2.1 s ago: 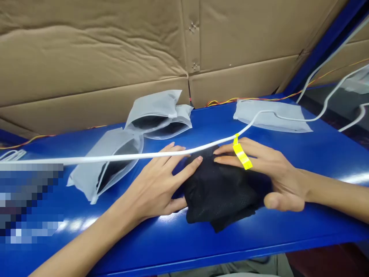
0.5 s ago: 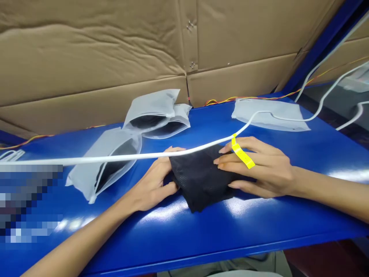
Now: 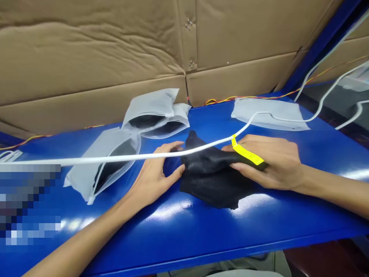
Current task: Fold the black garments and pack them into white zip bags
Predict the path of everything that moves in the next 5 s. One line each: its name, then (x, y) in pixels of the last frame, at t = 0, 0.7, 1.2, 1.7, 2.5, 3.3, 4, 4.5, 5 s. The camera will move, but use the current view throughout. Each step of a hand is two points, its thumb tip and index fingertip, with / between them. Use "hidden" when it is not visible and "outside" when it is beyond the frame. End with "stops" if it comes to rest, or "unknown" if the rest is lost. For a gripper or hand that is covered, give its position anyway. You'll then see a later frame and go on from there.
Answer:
black garment with orange logo: (213, 173) (215, 160) (214, 161) (217, 155) (218, 153) (198, 143) (198, 155) (205, 144) (195, 148)
left hand: (184, 165)/(183, 146) (187, 184)/(188, 186) (183, 177)/(189, 177) (193, 194)/(205, 176) (194, 201)/(205, 174) (177, 166)/(188, 149) (187, 183)/(200, 173) (176, 162)/(186, 147) (163, 148)/(160, 131)
right hand: (232, 166)/(219, 158) (228, 145)/(220, 134) (227, 144)/(222, 122) (221, 182)/(208, 171) (236, 144)/(232, 131) (234, 133)/(229, 117) (224, 158)/(219, 127) unknown

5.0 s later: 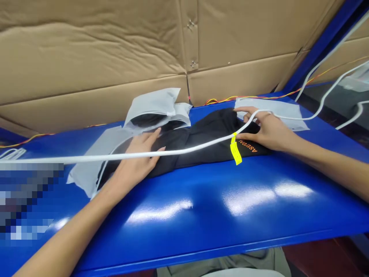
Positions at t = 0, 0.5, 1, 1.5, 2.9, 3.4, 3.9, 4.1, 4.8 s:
black garment with orange logo: (196, 146) (196, 147) (195, 146) (189, 152) (213, 190) (212, 191) stops
black garment with orange logo: (115, 167) (115, 167) (115, 167) (115, 167) (115, 167) (115, 167) (115, 167) (93, 180) (82, 177)
left hand: (164, 146)/(161, 129) (162, 141)/(157, 136) (160, 142)/(156, 136) (161, 147)/(149, 146) (188, 199)/(196, 156) (189, 190)/(195, 155) (156, 147)/(154, 144) (151, 148)/(148, 145) (124, 139)/(135, 125)
right hand: (234, 135)/(237, 124) (238, 123)/(238, 113) (239, 130)/(244, 126) (242, 129)/(254, 125) (243, 194)/(215, 148) (226, 178)/(210, 146) (226, 176)/(211, 147) stops

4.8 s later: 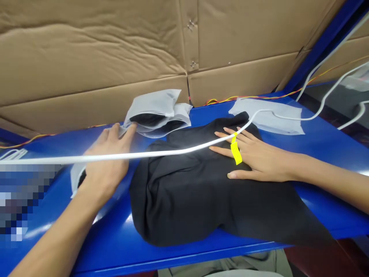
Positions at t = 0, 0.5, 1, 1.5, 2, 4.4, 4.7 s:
white zip bag: (101, 165) (140, 160) (181, 151) (201, 153) (202, 149) (165, 156) (158, 155)
black garment with orange logo: (82, 178) (111, 193) (182, 166) (200, 170) (203, 164) (226, 181) (221, 182)
left hand: (124, 140)/(135, 126) (157, 168)/(181, 151) (178, 165)/(185, 136) (176, 167)/(184, 148) (186, 172)/(195, 157) (132, 170)/(152, 158) (126, 164)/(150, 149)
right hand: (227, 175)/(211, 148) (227, 175)/(211, 149) (228, 180)/(209, 156) (241, 147)/(239, 151) (225, 172)/(206, 163) (243, 180)/(243, 187) (244, 186)/(228, 183)

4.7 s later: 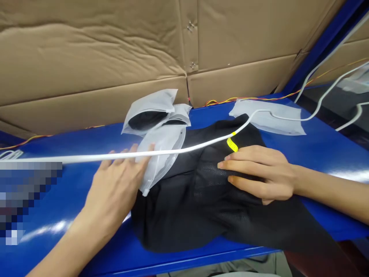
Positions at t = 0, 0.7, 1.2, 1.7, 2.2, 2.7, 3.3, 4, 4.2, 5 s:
white zip bag: (157, 156) (145, 158) (167, 153) (141, 158) (130, 161) (115, 178) (99, 179) stops
black garment with orange logo: (222, 185) (219, 189) (220, 190) (218, 187) (219, 184) (217, 182) (214, 170) (213, 154) (214, 154) (220, 150)
left hand: (124, 165)/(149, 150) (123, 173)/(136, 161) (178, 175)/(171, 157) (163, 166)/(154, 148) (145, 159)/(136, 158) (130, 161)/(143, 144) (191, 190)/(192, 174) (199, 177)/(203, 170) (196, 170)/(194, 175) (185, 163)/(185, 139)
right hand: (244, 188)/(228, 185) (238, 195)/(219, 185) (239, 198)/(219, 184) (238, 195)/(221, 182) (235, 186)/(216, 173) (232, 190)/(216, 172) (229, 175)/(222, 156) (230, 158)/(225, 153) (231, 155)/(226, 149) (232, 135)/(231, 141)

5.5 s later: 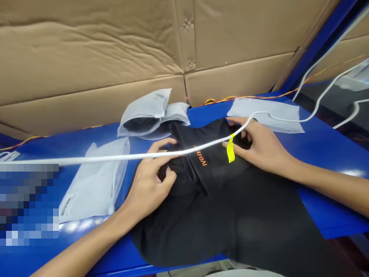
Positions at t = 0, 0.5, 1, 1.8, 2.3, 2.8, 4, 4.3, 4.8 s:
black garment with orange logo: (210, 154) (207, 153) (211, 142) (207, 153) (202, 152) (201, 149) (199, 157) (198, 171) (199, 174)
left hand: (172, 165)/(186, 157) (184, 174)/(194, 153) (153, 158)/(162, 137) (165, 152)/(160, 143) (163, 152)/(159, 143) (153, 144)/(152, 143) (148, 193)/(139, 193) (145, 221)/(134, 221) (148, 230)/(131, 228)
right hand: (224, 144)/(225, 124) (228, 166)/(210, 160) (245, 138)/(241, 130) (239, 128)/(234, 127) (234, 127)/(229, 117) (235, 129)/(239, 108) unknown

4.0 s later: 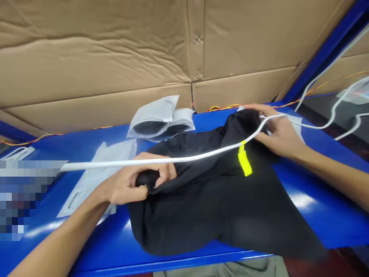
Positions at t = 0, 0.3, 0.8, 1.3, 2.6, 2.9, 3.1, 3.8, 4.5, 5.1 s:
black garment with orange logo: (205, 160) (204, 173) (205, 176) (212, 185) (214, 184) (214, 184) (215, 188) stops
white zip bag with printed logo: (179, 123) (179, 123) (179, 123) (179, 123) (179, 123) (179, 123) (179, 123) (179, 123) (178, 124) (209, 135)
left hand: (159, 191)/(150, 190) (157, 214)/(147, 214) (159, 223)/(145, 220) unknown

